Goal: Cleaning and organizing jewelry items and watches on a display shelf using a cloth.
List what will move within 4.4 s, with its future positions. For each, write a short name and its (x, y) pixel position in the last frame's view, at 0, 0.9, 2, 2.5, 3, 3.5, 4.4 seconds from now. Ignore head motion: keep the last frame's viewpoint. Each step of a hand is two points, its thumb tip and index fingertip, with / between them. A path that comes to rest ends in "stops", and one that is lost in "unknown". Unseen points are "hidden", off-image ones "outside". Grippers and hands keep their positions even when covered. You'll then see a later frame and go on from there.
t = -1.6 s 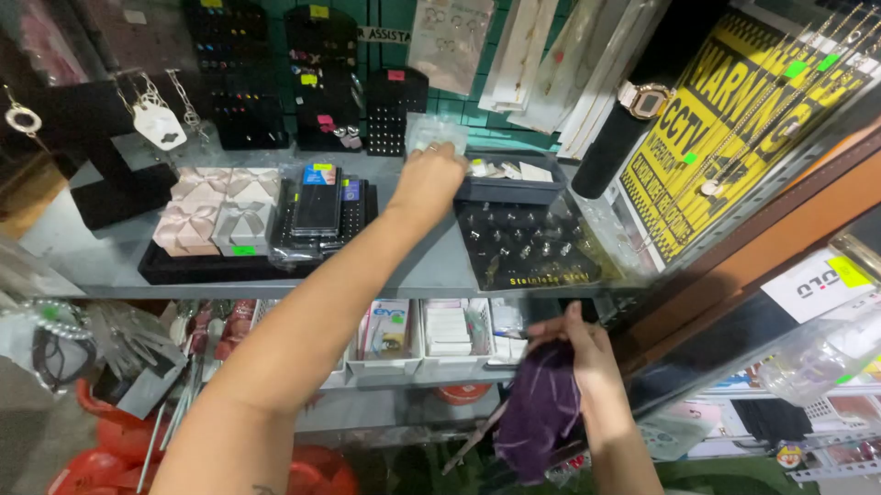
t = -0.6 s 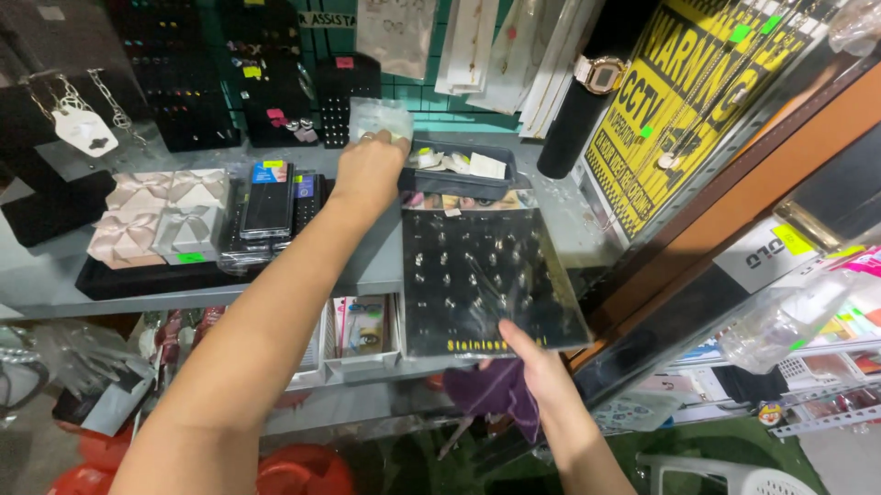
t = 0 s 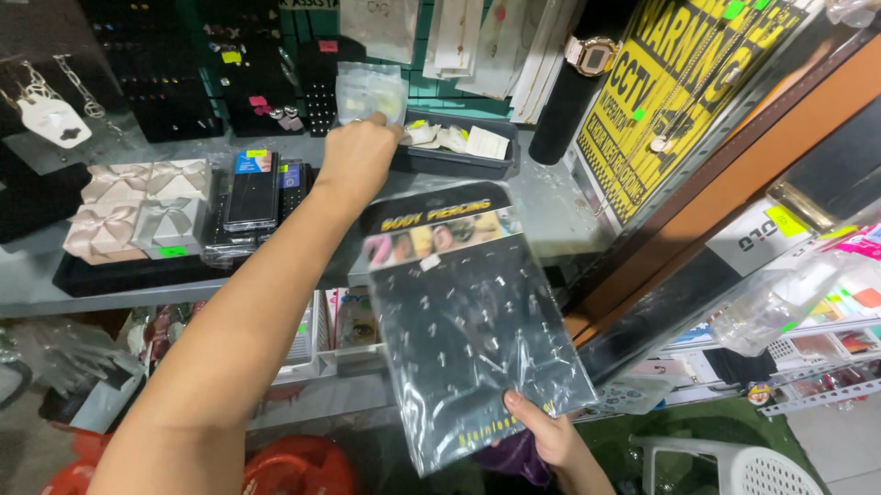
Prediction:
purple cloth: (515, 456) (509, 449) (366, 439) (396, 252) (475, 216) (546, 205) (467, 189)
black body piercing display card: (471, 323) (416, 420) (372, 345) stops
gray tray of jewelry packets: (447, 148) (433, 292) (317, 305) (293, 306) stops
black cylinder stand with gold watch: (585, 59) (585, 59) (585, 59) (585, 59) (585, 59) (601, 48) (500, 67)
left hand: (375, 151)/(396, 138) (332, 330)/(357, 299) (270, 331)/(273, 311) (303, 346)/(296, 337) (413, 232)/(411, 211) (595, 114)/(555, 68) (456, 146)/(443, 63)
right hand: (514, 395)/(498, 397) (481, 424)/(467, 408) (382, 405)/(358, 389) (384, 250)/(406, 184) (446, 204)/(451, 172) (491, 204)/(498, 180) (436, 224)/(422, 194)

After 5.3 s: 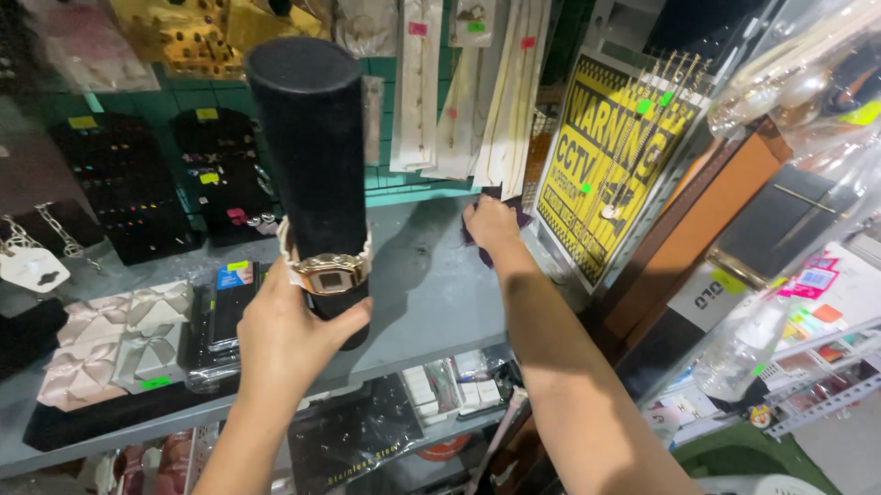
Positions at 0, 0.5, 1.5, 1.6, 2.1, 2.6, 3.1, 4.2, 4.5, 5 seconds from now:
purple cloth: (498, 224) (529, 264) (536, 341) (533, 328) (517, 289) (462, 244) (421, 240) (436, 355) (511, 344) (520, 340)
black cylinder stand with gold watch: (321, 220) (301, 250) (275, 291) (274, 284) (262, 320) (233, 374) (252, 366) (324, 208) (336, 192) (321, 193)
left hand: (367, 303)/(322, 251) (372, 354)/(329, 316) (357, 416)/(324, 383) (363, 412)/(327, 378) (346, 439)/(313, 404) (324, 479)/(283, 427) (329, 473)/(282, 422) (363, 296)/(301, 260) (374, 271)/(318, 247) (382, 281)/(299, 249)
right hand: (467, 205)/(478, 207) (498, 243)/(522, 243) (571, 276)/(561, 243) (568, 260)/(553, 231) (467, 255)/(474, 213) (417, 222)/(427, 201) (373, 233)/(359, 214) (411, 395)/(373, 373) (506, 365)/(472, 332) (512, 362)/(483, 331)

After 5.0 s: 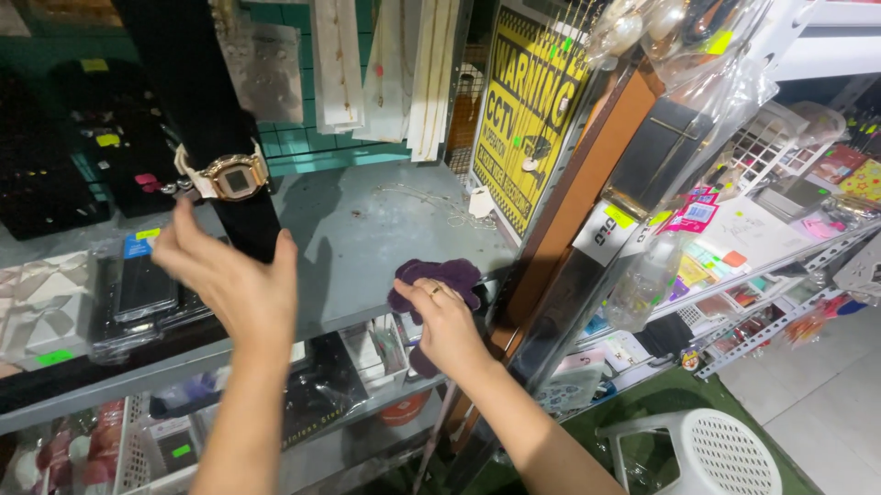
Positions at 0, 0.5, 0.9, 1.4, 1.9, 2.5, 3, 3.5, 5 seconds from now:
purple cloth: (436, 292) (451, 287) (453, 284) (474, 280) (471, 272) (471, 273) (472, 278) (473, 279) (485, 282)
silver necklace on white tag: (479, 202) (485, 200) (485, 189) (464, 189) (458, 212) (455, 219) (458, 220) (460, 219) (469, 229)
left hand: (284, 235)/(182, 200) (470, 193)/(473, 178) (472, 183)/(471, 177) (450, 179)/(445, 172) (435, 211)/(439, 201) (440, 218)/(441, 201) (442, 222)/(442, 212) (448, 222)/(448, 212) (449, 238)/(456, 224)
right hand: (430, 313)/(399, 284) (437, 310)/(420, 288) (441, 310)/(423, 285) (476, 222)/(507, 190) (464, 220)/(477, 218) (463, 231)/(472, 227) (464, 230)/(474, 230) (465, 232)/(474, 233) (475, 243)/(485, 240)

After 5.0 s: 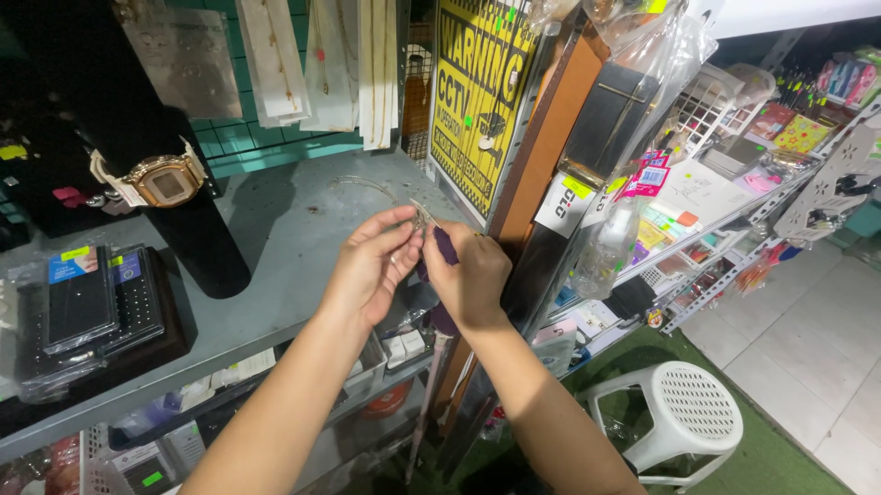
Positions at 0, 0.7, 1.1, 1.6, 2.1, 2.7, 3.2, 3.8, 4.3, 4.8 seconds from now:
purple cloth: (442, 268) (440, 270) (443, 268) (434, 274) (435, 255) (434, 199) (410, 189) (385, 164) (444, 297) (468, 318)
silver necklace on white tag: (423, 216) (418, 211) (420, 182) (387, 46) (387, 51) (410, 130) (393, 125) (404, 32) outside outside
left hand: (403, 227)/(409, 212) (388, 202)/(402, 194) (403, 148)/(403, 137) outside outside (424, 88)/(446, 74) (411, 86)/(415, 69) (407, 1)/outside outside outside
right hand: (428, 229)/(438, 225) (427, 228)/(436, 223) (426, 202)/(427, 200) (423, 208)/(418, 191) (434, 172)/(433, 153) (427, 91)/(425, 85) (433, 79)/(428, 72) (390, 47)/(411, 10) (447, 235)/(451, 207) (462, 282)/(462, 266)

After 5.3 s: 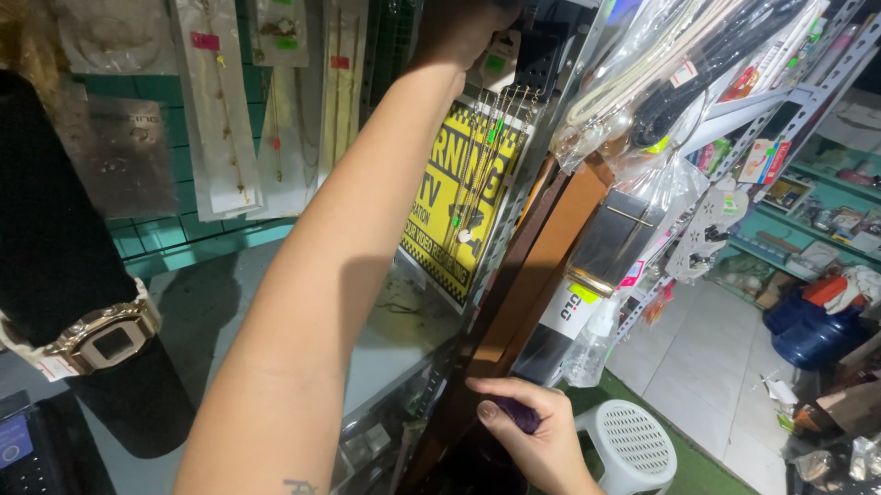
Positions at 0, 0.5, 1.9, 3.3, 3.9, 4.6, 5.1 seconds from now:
purple cloth: (504, 429) (505, 429) (510, 440) (399, 370) (364, 310) (321, 318) (367, 387)
black cylinder stand with gold watch: (66, 289) (66, 289) (66, 289) (66, 289) (66, 289) (68, 300) (142, 299)
left hand: (515, 5)/(505, 15) (511, 6)/(488, 12) (508, 13)/(487, 13) (407, 204)/(404, 226) (266, 405)/(263, 387) (184, 387)/(10, 367) (227, 395)/(99, 361)
right hand: (484, 410)/(477, 388) (481, 412)/(473, 389) (487, 420)/(480, 397) (334, 362)/(336, 324) (300, 292)/(307, 263) (200, 341)/(169, 315) (303, 357)/(282, 325)

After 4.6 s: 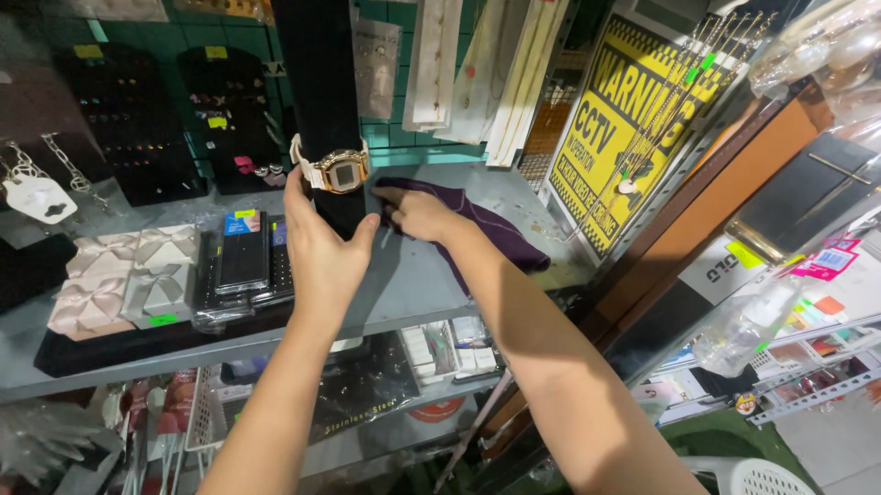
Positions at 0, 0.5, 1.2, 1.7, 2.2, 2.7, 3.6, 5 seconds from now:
purple cloth: (475, 223) (495, 273) (493, 243) (441, 255) (406, 344) (391, 340) (449, 376) (484, 412)
black cylinder stand with gold watch: (328, 144) (364, 152) (437, 290) (402, 283) (393, 276) (365, 261) (387, 283) (495, 214)
left hand: (374, 219)/(299, 166) (398, 228)/(337, 175) (428, 419)/(381, 322) (431, 383)/(369, 314) (372, 353)/(356, 311) (342, 321)/(364, 283) (338, 344)/(389, 284) (536, 279)/(502, 235)
right hand: (389, 210)/(374, 187) (452, 230)/(444, 200) (510, 190)/(485, 173) (443, 273)/(450, 219) (427, 383)/(390, 372) (398, 406)/(367, 394) (484, 379)/(453, 355) (510, 338)/(484, 333)

